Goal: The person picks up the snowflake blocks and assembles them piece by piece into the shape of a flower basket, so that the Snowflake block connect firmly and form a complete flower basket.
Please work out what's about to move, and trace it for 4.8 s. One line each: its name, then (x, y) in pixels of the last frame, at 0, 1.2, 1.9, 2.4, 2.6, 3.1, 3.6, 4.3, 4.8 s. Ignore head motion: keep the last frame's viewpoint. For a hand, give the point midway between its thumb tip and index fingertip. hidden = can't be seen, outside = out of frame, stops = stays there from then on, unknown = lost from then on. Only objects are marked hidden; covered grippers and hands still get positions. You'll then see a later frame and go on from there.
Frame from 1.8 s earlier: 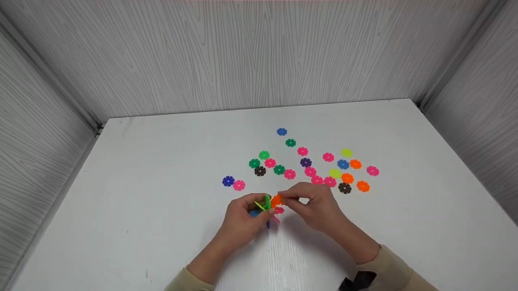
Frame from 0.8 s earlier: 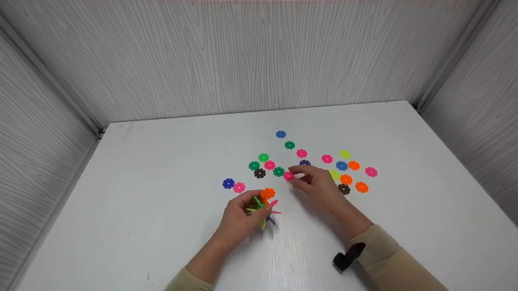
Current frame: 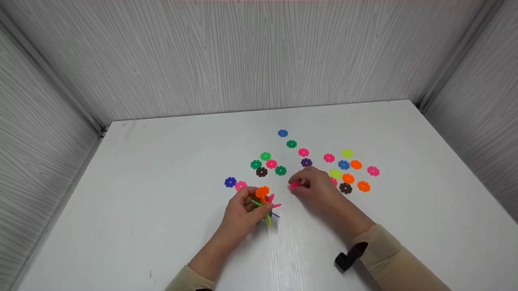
orange snowflake block: (262, 192) (265, 197) (267, 198) (264, 205) (264, 206) (251, 196) (249, 198) (249, 198) (251, 202)
pink snowflake block: (295, 185) (280, 194) (277, 199) (277, 201) (277, 201) (264, 189) (261, 189) (261, 189) (263, 193)
dark green snowflake block: (281, 171) (281, 171) (281, 171) (281, 171) (281, 171) (281, 171) (280, 172) (289, 190) (281, 192)
left hand: (265, 194) (272, 197) (272, 198) (276, 205) (275, 205) (265, 193) (262, 193) (262, 192) (266, 194)
right hand: (285, 182) (277, 190) (276, 193) (276, 194) (276, 193) (283, 167) (275, 167) (284, 184) (279, 186)

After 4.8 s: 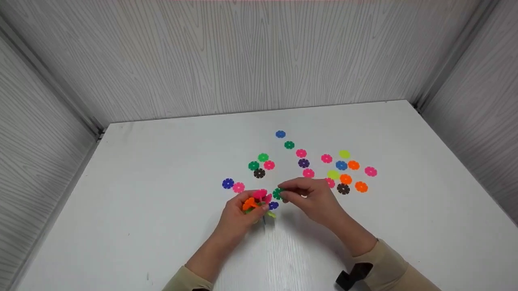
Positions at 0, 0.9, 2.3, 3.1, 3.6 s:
multicolored snowflake block basket: (261, 208) (263, 211) (264, 209) (208, 195) (200, 195)
orange snowflake block: (248, 204) (251, 204) (249, 211) (190, 197) (182, 197)
pink snowflake block: (260, 195) (263, 198) (253, 201) (193, 190) (184, 190)
dark green snowflake block: (278, 193) (274, 198) (265, 193) (203, 179) (194, 179)
left hand: (264, 195) (266, 198) (264, 197) (206, 181) (198, 181)
right hand: (276, 188) (272, 193) (280, 181) (239, 179) (233, 183)

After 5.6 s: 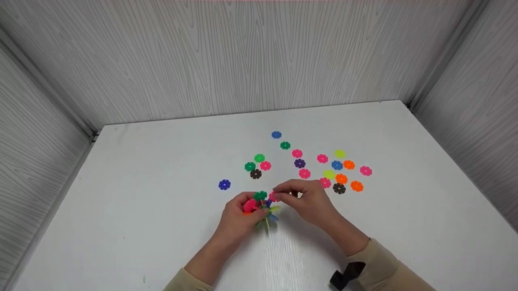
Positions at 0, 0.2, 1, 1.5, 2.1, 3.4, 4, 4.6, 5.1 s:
multicolored snowflake block basket: (263, 210) (263, 210) (261, 208) (221, 187) (193, 183) (252, 196) (261, 203) (263, 205) (265, 206)
orange snowflake block: hidden hidden (244, 210) hidden hidden (247, 215) (256, 222) (256, 223) (260, 223)
pink snowflake block: (250, 205) (250, 205) (248, 202) (207, 183) (176, 180) (238, 197) (248, 205) (248, 206) (252, 208)
dark green snowflake block: (260, 196) (260, 195) (258, 193) (217, 172) (186, 168) (243, 185) (251, 193) (252, 194) (254, 197)
pink snowflake block: (274, 196) (273, 196) (271, 195) (233, 172) (203, 167) (257, 179) (263, 186) stops
dark blue snowflake block: (224, 184) (224, 184) (224, 184) (224, 184) (224, 184) (285, 183) (280, 188) stops
left hand: (263, 198) (263, 197) (260, 194) (222, 176) (191, 170) (251, 186) (259, 193) stops
right hand: (270, 190) (270, 191) (268, 188) (255, 174) (221, 176) (281, 177) (277, 181) stops

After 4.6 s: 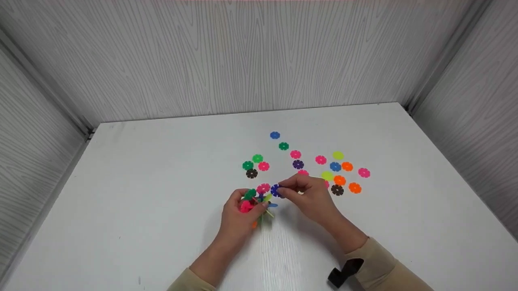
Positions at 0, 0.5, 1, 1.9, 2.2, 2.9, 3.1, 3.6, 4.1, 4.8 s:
multicolored snowflake block basket: (261, 205) (263, 207) (263, 208) (265, 207) (269, 217) (262, 210) stops
orange snowflake block: (254, 224) (258, 224) (258, 226) (261, 224) (272, 236) (271, 226) (272, 226) (273, 225) (273, 227) (269, 229)
pink snowflake block: (246, 206) (249, 208) (248, 210) (257, 226) (260, 231) (257, 225) (258, 225) (259, 226) (259, 228) (257, 230)
dark green snowflake block: (250, 195) (252, 198) (250, 200) (254, 197) (254, 212) (246, 209) stops
pink snowflake block: (263, 189) (264, 190) (262, 192) (265, 190) (262, 201) (251, 198) (251, 198) (248, 200) stops
dark blue snowflake block: (276, 191) (277, 189) (276, 191) (275, 191) (274, 198) (262, 191) (262, 191) (259, 191) stops
pink snowflake block: hidden hidden hidden hidden hidden (311, 186) (310, 186) (295, 188) (279, 191) (273, 196)
left hand: (257, 193) (260, 195) (259, 193) (263, 191) (268, 197) (262, 193) stops
right hand: (275, 184) (276, 184) (274, 186) (273, 185) (272, 188) (306, 179) (306, 182) (288, 185) (276, 186) (270, 191)

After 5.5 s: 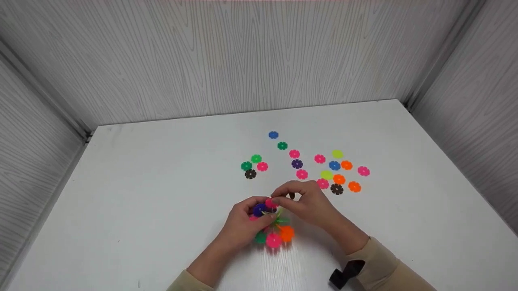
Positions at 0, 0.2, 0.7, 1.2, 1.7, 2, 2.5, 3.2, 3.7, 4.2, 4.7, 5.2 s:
multicolored snowflake block basket: (271, 221) (270, 219) (266, 214) (266, 215) (267, 214) (267, 214) (267, 215) (268, 215) (271, 218) (268, 213) stops
orange snowflake block: (287, 234) (284, 230) (281, 221) (281, 221) (283, 218) (283, 219) (282, 220) (284, 221) (289, 214) (285, 208) (283, 206) (281, 205)
pink snowflake block: (274, 240) (273, 237) (271, 230) (271, 231) (274, 230) (273, 230) (273, 231) (274, 232) (284, 229) (282, 224) (282, 221) (280, 219)
dark green snowflake block: (261, 238) (259, 236) (257, 230) (257, 231) (260, 231) (259, 232) (258, 231) (260, 232) (273, 236) (271, 233) stops
pink snowflake block: (253, 217) (250, 216) hidden hidden hidden hidden hidden hidden (260, 234) (258, 230) stops
dark blue snowflake block: (259, 209) (255, 208) (250, 204) (250, 204) (250, 206) (250, 206) (250, 207) (252, 206) hidden hidden hidden hidden
pink snowflake block: (271, 202) (269, 200) (262, 195) (261, 195) (260, 196) (260, 197) (261, 197) (262, 197) (259, 206) (253, 203) (251, 202) (248, 203)
pink snowflake block: (323, 184) (323, 184) (323, 184) (322, 184) (310, 182) (289, 186) (276, 195) (274, 196) (271, 199) (266, 195) (263, 194) (261, 194)
pink snowflake block: (302, 174) (302, 174) (302, 174) (302, 174) (302, 174) (302, 174) (302, 174) (302, 174) (301, 174) (301, 174) (300, 183) (289, 183)
left hand: (271, 202) (268, 200) (263, 197) stops
right hand: (269, 193) (277, 183) (318, 170) (316, 177) (301, 178) (285, 182) (274, 190) (271, 192) (283, 177) (297, 166) (292, 178) (285, 177)

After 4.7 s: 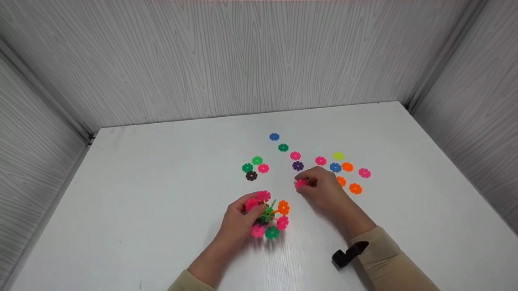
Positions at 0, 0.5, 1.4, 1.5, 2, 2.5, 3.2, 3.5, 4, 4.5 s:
multicolored snowflake block basket: (267, 214) (265, 214) (266, 214) (266, 214) (266, 213) (265, 215) (267, 213) (278, 198) (282, 206) (280, 208)
orange snowflake block: (283, 208) (281, 206) (282, 207) (282, 207) (282, 207) (280, 210) (282, 209) (295, 196) (298, 202) (295, 204)
pink snowflake block: (282, 222) (281, 221) (280, 222) (280, 222) (280, 221) (279, 223) (281, 222) (291, 210) stops
dark green snowflake block: (272, 233) (271, 231) (270, 232) (270, 231) (270, 231) (269, 233) (270, 232) (280, 216) (285, 217) (287, 216)
pink snowflake block: (257, 231) (257, 231) (257, 232) (257, 232) (257, 231) (256, 232) (257, 231) (268, 212) hidden hidden
dark blue snowflake block: hidden hidden (248, 214) (248, 214) (248, 213) (248, 213) (249, 213) (260, 195) (264, 205) (258, 207)
pink snowflake block: (264, 196) (261, 196) (261, 197) (262, 197) (261, 196) (262, 198) (262, 197) (266, 185) hidden hidden
pink snowflake block: (300, 184) (290, 185) (277, 194) (275, 194) (275, 194) (271, 198) (271, 196) (278, 182) (281, 191) (275, 196)
left hand: (263, 196) (265, 198) (264, 197) (264, 197) (264, 197) (264, 197) (264, 195) (262, 190) (275, 203) (270, 207)
right hand: (293, 180) (286, 178) (273, 188) (273, 189) (272, 189) (270, 192) (271, 191) (284, 178) (286, 184) (282, 187)

